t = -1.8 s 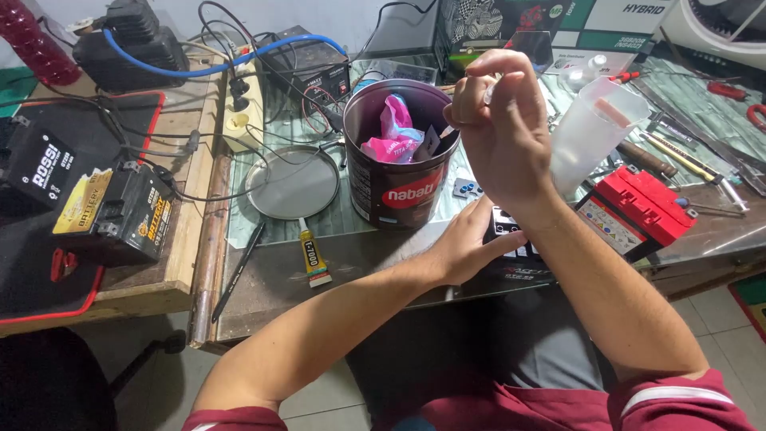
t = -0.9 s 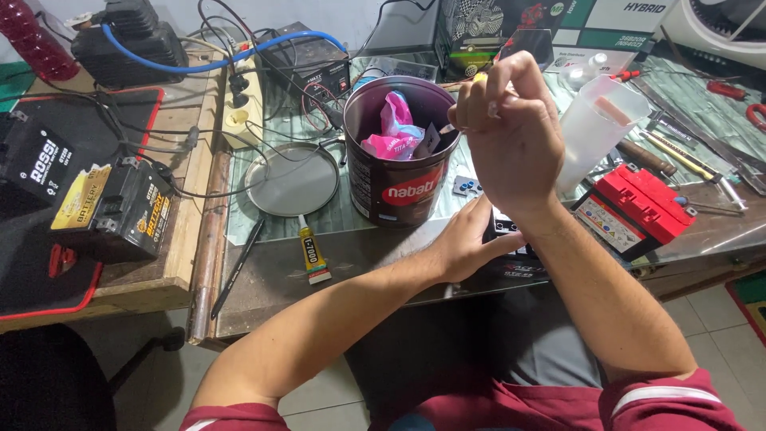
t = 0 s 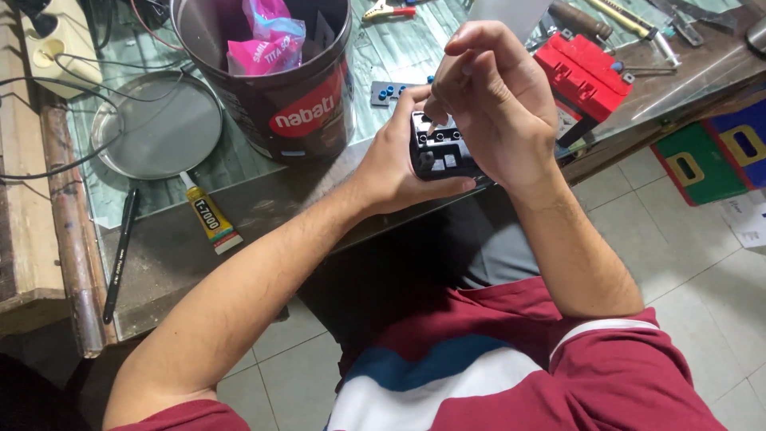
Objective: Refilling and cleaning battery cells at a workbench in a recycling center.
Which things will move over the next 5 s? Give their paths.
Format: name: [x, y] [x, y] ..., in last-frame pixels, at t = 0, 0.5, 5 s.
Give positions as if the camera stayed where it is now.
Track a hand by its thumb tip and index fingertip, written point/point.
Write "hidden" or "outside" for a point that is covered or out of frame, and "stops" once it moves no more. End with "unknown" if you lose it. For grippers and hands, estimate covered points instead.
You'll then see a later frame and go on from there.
left hand: [471, 183]/[441, 92] [461, 187]/[409, 80] [449, 172]/[436, 91]
right hand: [484, 60]/[451, 54] [455, 78]/[427, 78] unknown

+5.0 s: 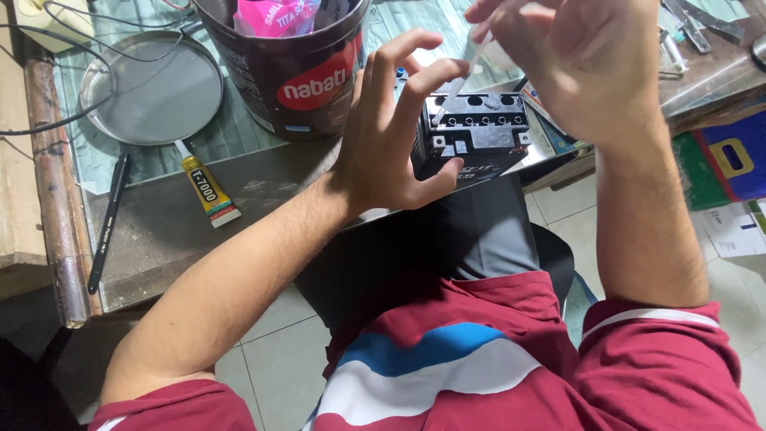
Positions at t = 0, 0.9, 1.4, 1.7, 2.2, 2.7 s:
thin clear plastic syringe: hidden outside outside outside [481, 60] [466, 89]
left hand: [459, 157]/[455, 69] [464, 158]/[442, 71] [457, 152]/[445, 71] [463, 161]/[442, 76] [470, 169]/[447, 72] [473, 170]/[430, 48]

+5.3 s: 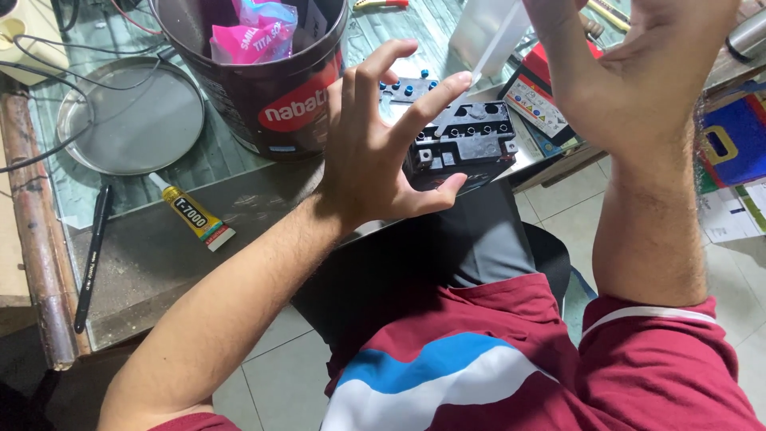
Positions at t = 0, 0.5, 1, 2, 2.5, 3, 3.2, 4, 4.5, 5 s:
thin clear plastic syringe: hidden hidden [479, 73] [479, 63] [476, 65] [480, 62] [479, 62] [487, 58] stops
left hand: [464, 173]/[455, 81] [466, 173]/[456, 81] [468, 172]/[458, 80] [463, 183]/[430, 92] [459, 188]/[423, 120] stops

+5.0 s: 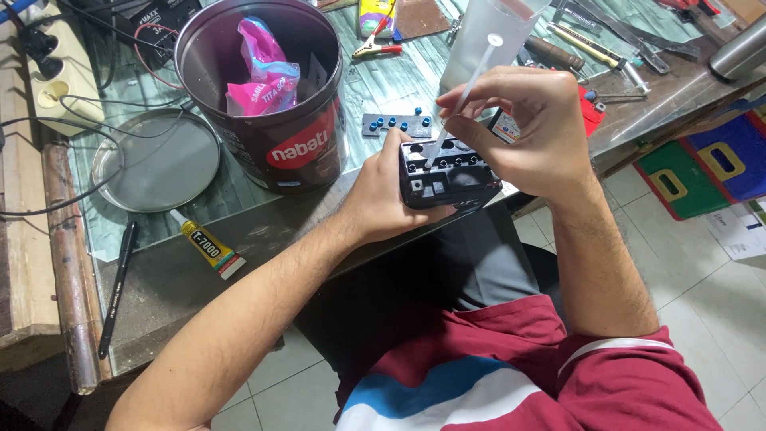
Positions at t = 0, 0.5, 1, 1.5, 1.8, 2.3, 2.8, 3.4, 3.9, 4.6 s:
thin clear plastic syringe: [461, 104] [461, 107] [530, 12] outside [322, 4] [312, 43] [472, 129] [483, 135] [466, 139] [459, 141]
left hand: [453, 211]/[415, 152] [452, 213]/[416, 151] [450, 215]/[417, 150] [449, 215]/[415, 153] [447, 214]/[414, 150] [447, 215]/[415, 151] [450, 214]/[415, 153] [454, 213]/[416, 152] [457, 209]/[415, 116] [457, 207]/[430, 118]
right hand: [439, 119]/[450, 118] [442, 120]/[453, 123] [510, 25]/[505, 27] outside/[384, 29] outside/[318, 35] [323, 3]/[311, 21] [501, 93]/[493, 70] [510, 110]/[493, 81] [488, 117]/[467, 87] [473, 118]/[454, 91]

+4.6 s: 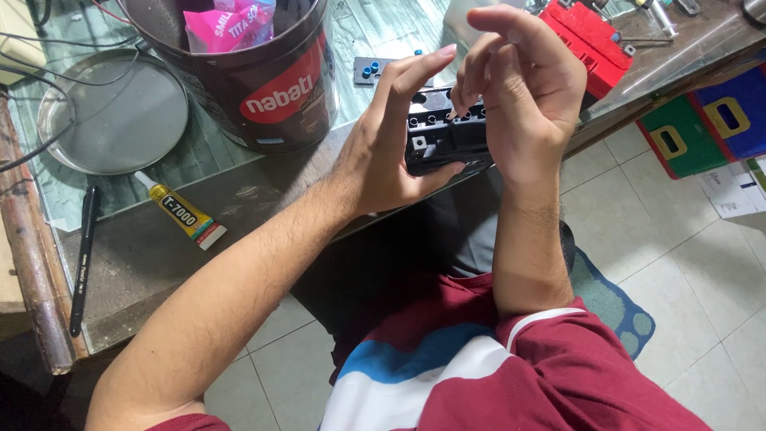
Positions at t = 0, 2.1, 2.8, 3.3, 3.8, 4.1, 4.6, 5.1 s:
thin clear plastic syringe: [476, 86] [484, 64] hidden hidden [486, 53] stops
left hand: [465, 166]/[441, 57] [466, 157]/[462, 58] [466, 159]/[460, 60] [466, 160]/[459, 59] [464, 160]/[458, 59] [466, 159]/[460, 59] [470, 163]/[423, 38] [459, 170]/[417, 107]
right hand: [497, 55]/[473, 19] [487, 15]/[488, 25] unknown

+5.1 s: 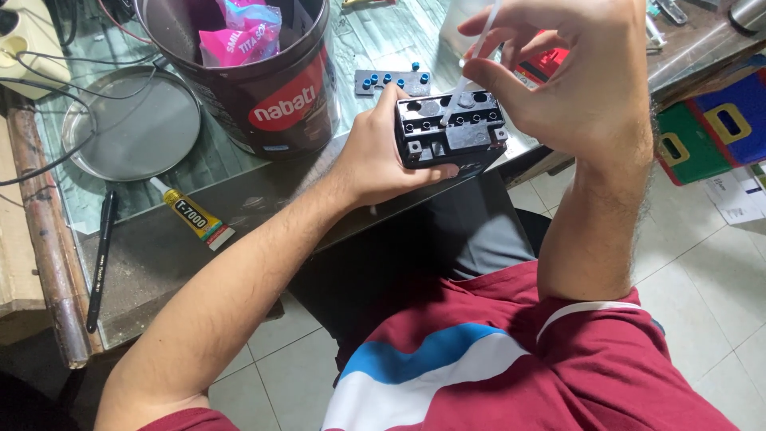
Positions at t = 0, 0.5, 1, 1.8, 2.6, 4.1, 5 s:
thin clear plastic syringe: [472, 62] [473, 61] outside outside outside [522, 26] [482, 92]
left hand: [454, 174]/[413, 116] [453, 171]/[409, 115] [453, 177]/[412, 114] [444, 172]/[414, 86] [448, 174]/[417, 104] [453, 174]/[414, 110] [456, 174]/[415, 112]
right hand: [465, 57]/[481, 51] [467, 58]/[470, 63] outside outside outside outside [510, 53]/[497, 44]

